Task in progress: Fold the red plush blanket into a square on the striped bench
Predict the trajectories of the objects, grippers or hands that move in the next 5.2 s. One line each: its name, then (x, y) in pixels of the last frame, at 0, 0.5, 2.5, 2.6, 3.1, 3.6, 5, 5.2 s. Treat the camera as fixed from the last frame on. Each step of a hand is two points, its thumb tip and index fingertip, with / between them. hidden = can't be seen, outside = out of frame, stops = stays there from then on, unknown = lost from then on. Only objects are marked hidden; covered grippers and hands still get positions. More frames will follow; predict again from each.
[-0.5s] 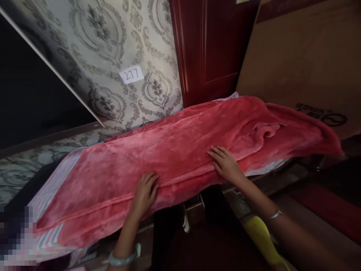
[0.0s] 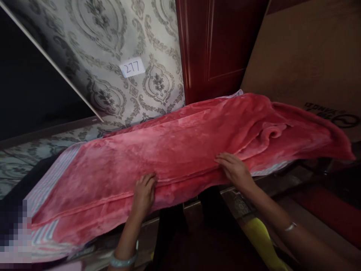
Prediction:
red plush blanket: (180, 149) (182, 146) (188, 135) stops
left hand: (153, 181)/(159, 180) (164, 168)/(166, 159) (167, 121)/(165, 117) (170, 129)/(167, 123) (173, 135)/(171, 129) stops
right hand: (220, 161)/(210, 159) (207, 156)/(201, 152) (182, 135)/(181, 127) (183, 133)/(182, 125) (215, 117)/(213, 108) (281, 122)/(278, 126) (317, 120)/(326, 110) (311, 132)/(318, 127)

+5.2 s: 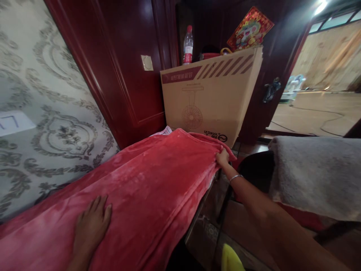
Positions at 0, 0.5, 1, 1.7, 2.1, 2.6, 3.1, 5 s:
red plush blanket: (127, 199) (125, 202) (119, 207) (124, 198) (127, 193) (133, 193) (136, 193) (129, 219)
left hand: (108, 205)/(104, 196) (109, 204)/(107, 197) (175, 202)/(174, 193) (171, 187)/(175, 189) (164, 194)/(164, 180) (165, 198)/(166, 181) (167, 201)/(167, 181) (87, 205)/(77, 201)
right hand: (218, 152)/(219, 148) (219, 152)/(220, 148) (217, 151)/(222, 142) (221, 151)/(227, 144) (193, 153)/(193, 148) (174, 146)/(173, 139) (175, 139)/(175, 135) (156, 144)/(157, 140)

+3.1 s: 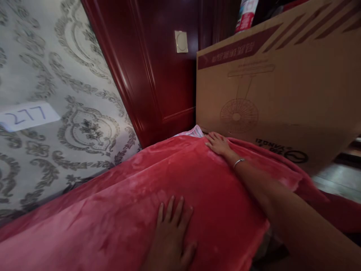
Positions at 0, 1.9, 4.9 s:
red plush blanket: (152, 211) (141, 245) (125, 242)
left hand: (192, 244)/(194, 209) (100, 211)/(93, 201) outside
right hand: (206, 143)/(206, 136) (182, 148)/(184, 142) unknown

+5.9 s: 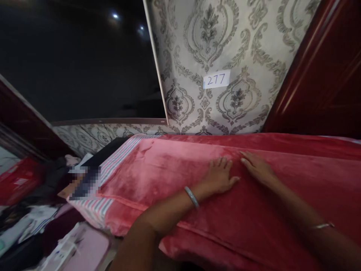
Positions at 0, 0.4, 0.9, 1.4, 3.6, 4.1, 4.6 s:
red plush blanket: (243, 192) (234, 192) (223, 189) (225, 191) (218, 190) stops
left hand: (240, 179)/(231, 162) (194, 168)/(191, 158) (146, 157)/(144, 152) (144, 157)/(142, 152) (132, 177)/(129, 168) (142, 185)/(139, 173) (143, 190)/(140, 178)
right hand: (241, 162)/(237, 155) (237, 169)/(235, 161) stops

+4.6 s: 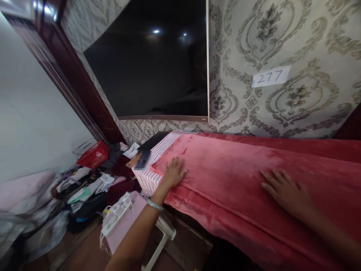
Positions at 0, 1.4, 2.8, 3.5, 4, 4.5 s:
red plush blanket: (262, 184) (265, 186) (329, 204) (329, 200) (335, 199) (334, 201)
left hand: (186, 170)/(182, 160) (223, 210)/(222, 190) (303, 240)/(306, 226) (305, 233)/(304, 232) (308, 243)/(309, 241) (264, 216)/(264, 207)

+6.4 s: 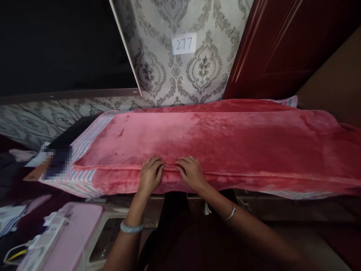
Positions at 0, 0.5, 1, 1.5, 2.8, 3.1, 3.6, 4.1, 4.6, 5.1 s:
red plush blanket: (212, 145) (214, 145) (210, 146) (211, 146) (207, 146) (205, 145) (202, 144) (198, 145) (194, 145) (192, 145)
left hand: (164, 165)/(166, 164) (162, 169)/(165, 169) (146, 167)/(150, 163) (141, 167)/(146, 163) (118, 170)/(124, 164) (119, 168)/(124, 165) (119, 172)/(124, 170) (100, 171)/(106, 164) (98, 173)/(105, 169) (83, 173)/(89, 170)
right hand: (179, 166)/(173, 165) (178, 170)/(173, 170) (170, 168)/(165, 167) (161, 168)/(158, 165) (143, 169)/(140, 166) (139, 167)/(137, 168) (138, 170)/(138, 173) (126, 169)/(124, 169) (126, 169)/(126, 173) (121, 177)/(116, 173)

